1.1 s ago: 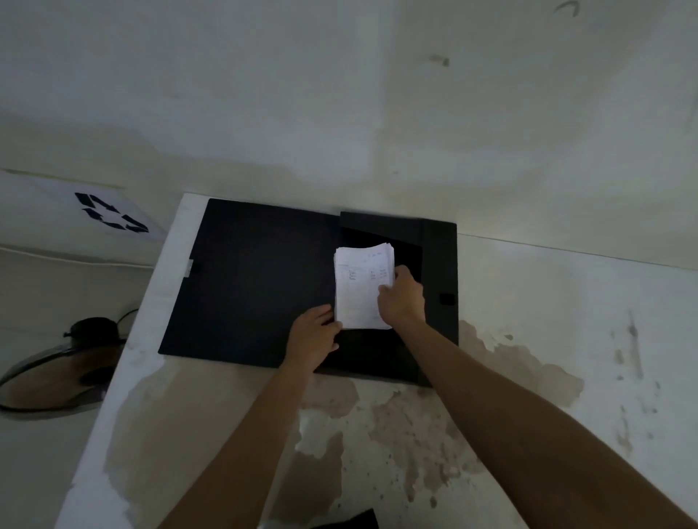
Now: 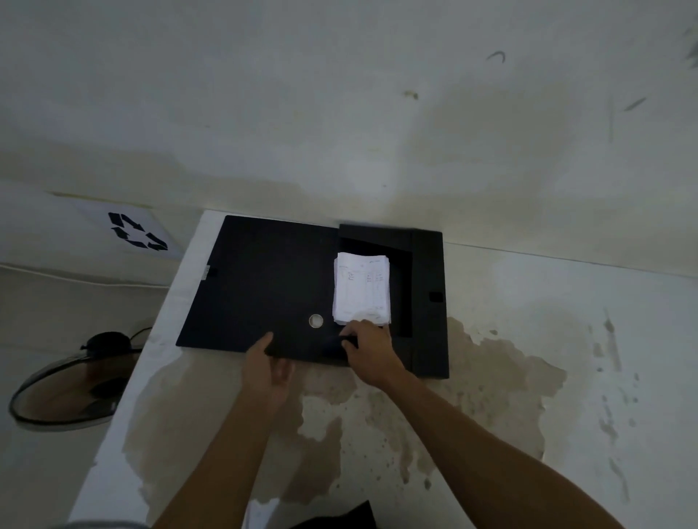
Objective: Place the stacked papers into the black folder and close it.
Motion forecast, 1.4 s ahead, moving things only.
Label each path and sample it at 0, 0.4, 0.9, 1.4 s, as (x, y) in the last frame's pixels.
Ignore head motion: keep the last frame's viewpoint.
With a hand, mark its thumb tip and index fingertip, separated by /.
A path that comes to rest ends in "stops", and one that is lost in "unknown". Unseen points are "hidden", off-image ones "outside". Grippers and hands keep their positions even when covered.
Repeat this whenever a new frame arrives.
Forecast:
black box folder: (322, 294) (327, 291) (392, 295) (387, 302)
left hand: (276, 332)/(279, 330) (201, 340)/(243, 314) (360, 341)/(359, 323) (366, 379)/(363, 337)
right hand: (345, 341)/(339, 337) (419, 339)/(432, 317) (465, 335)/(448, 332) (420, 376)/(436, 324)

